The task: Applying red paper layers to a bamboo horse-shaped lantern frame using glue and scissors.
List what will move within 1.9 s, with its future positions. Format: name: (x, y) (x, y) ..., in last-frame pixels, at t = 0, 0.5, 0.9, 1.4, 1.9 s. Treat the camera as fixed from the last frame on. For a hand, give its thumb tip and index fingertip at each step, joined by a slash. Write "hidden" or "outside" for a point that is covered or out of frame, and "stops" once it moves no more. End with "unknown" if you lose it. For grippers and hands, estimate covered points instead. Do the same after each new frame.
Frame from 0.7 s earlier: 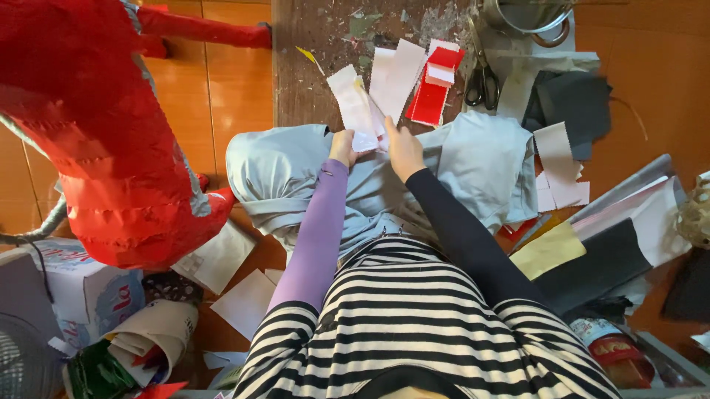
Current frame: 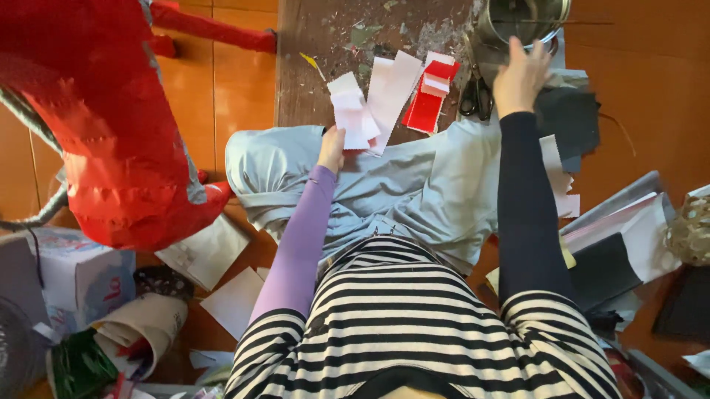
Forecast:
red paper strip with white back: (354, 116) (356, 128) (227, 138) outside outside
left hand: (347, 129)/(355, 121) (317, 107)/(321, 96) (192, 121)/(190, 112) outside outside
right hand: (496, 69)/(503, 43) (361, 117)/(364, 112) (230, 127)/(205, 78) outside outside

